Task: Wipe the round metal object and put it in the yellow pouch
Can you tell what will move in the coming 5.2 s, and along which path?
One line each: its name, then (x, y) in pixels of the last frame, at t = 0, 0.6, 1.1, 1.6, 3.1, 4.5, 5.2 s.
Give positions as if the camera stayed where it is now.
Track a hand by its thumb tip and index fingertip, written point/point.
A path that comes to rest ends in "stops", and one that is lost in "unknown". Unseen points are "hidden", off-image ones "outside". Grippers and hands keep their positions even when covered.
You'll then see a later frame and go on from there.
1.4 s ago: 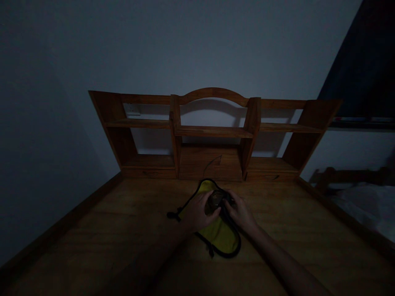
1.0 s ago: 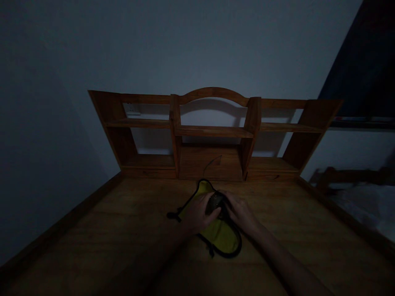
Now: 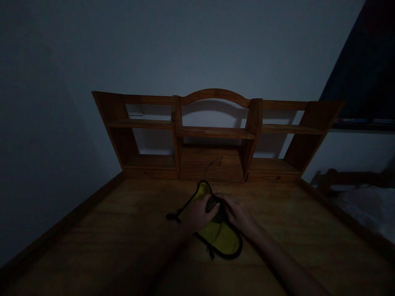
round shiny metal object: (214, 206) (217, 206) (214, 203) (215, 202) (215, 203) (214, 199) (216, 198)
left hand: (219, 206)/(216, 202) (227, 217)/(216, 200) (218, 206)/(216, 196) (219, 207)/(213, 188) (219, 207)/(215, 189) (218, 201)/(217, 192) (210, 193)/(213, 187)
right hand: (226, 207)/(215, 197) (228, 204)/(222, 196) (228, 204)/(221, 193) (228, 205)/(220, 195) (227, 204)/(221, 199) (228, 201)/(224, 191) (224, 201)/(223, 188)

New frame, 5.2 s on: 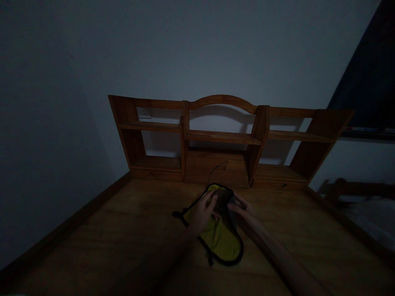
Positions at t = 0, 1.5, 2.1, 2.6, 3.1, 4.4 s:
yellow cloth pouch with black trim: (219, 230) (219, 232) (221, 235) (225, 236) (230, 233) (230, 234)
left hand: (216, 197)/(218, 192) (212, 197)/(215, 192) (226, 211)/(228, 198) (226, 214)/(229, 198) (223, 216)/(230, 196) (229, 222)/(231, 198)

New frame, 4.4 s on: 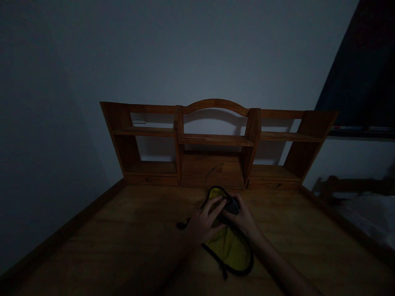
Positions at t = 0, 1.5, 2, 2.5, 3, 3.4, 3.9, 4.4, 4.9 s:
round shiny metal object: (222, 209) (220, 211) (221, 213) (222, 213) (218, 208) (217, 208) (215, 206) stops
yellow cloth pouch with black trim: (226, 237) (224, 236) (223, 237) (225, 236) (214, 238) (220, 246) (223, 242) (223, 239) (222, 236)
left hand: (225, 225)/(226, 201) (226, 227)/(228, 203) (227, 227)/(228, 202) (225, 224)/(224, 198) (225, 223)/(217, 194) (225, 223)/(216, 194) (221, 218)/(214, 193) (218, 212)/(210, 189) (216, 212)/(211, 190)
right hand: (223, 210)/(227, 199) (224, 213)/(227, 200) (228, 207)/(224, 199) (230, 207)/(225, 201) (231, 205)/(223, 201) (228, 203)/(223, 208) (227, 206)/(227, 210) unknown

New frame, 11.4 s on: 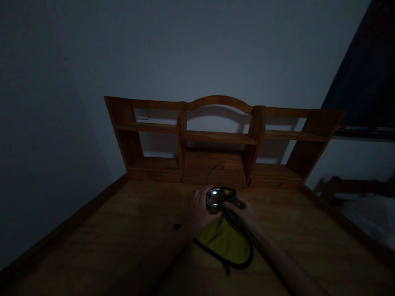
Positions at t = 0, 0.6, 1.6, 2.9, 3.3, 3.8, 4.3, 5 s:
round shiny metal object: (215, 201) (216, 201) (220, 206) (220, 209) (222, 207) (219, 202) (216, 202) (220, 202)
yellow cloth pouch with black trim: (223, 233) (224, 233) (220, 232) (220, 222) (219, 223) (219, 226) (222, 229) (223, 230)
left hand: (219, 210)/(215, 188) (219, 210)/(215, 188) (227, 220)/(219, 191) (223, 221)/(223, 194) (225, 221)/(222, 192) (222, 215)/(216, 189) (223, 213)/(215, 187) (220, 212)/(223, 190)

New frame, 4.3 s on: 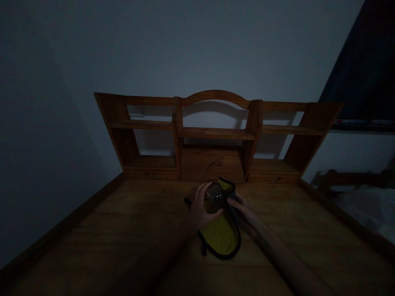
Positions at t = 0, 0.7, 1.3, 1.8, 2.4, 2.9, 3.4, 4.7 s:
round shiny metal object: (214, 198) (218, 198) (222, 192) (222, 199) (225, 201) (226, 203) (220, 200) (225, 200)
yellow cloth pouch with black trim: (220, 225) (221, 226) (221, 216) (221, 217) (222, 224) (226, 228) (222, 224) (223, 225)
left hand: (221, 209)/(212, 184) (218, 208)/(221, 186) (213, 199)/(217, 190) unknown
right hand: (227, 200)/(224, 190) (224, 206)/(225, 188) (222, 206)/(231, 185) (221, 209)/(224, 190) (231, 193)/(223, 197) (233, 190)/(223, 197) (227, 195)/(223, 194) (229, 193)/(223, 198)

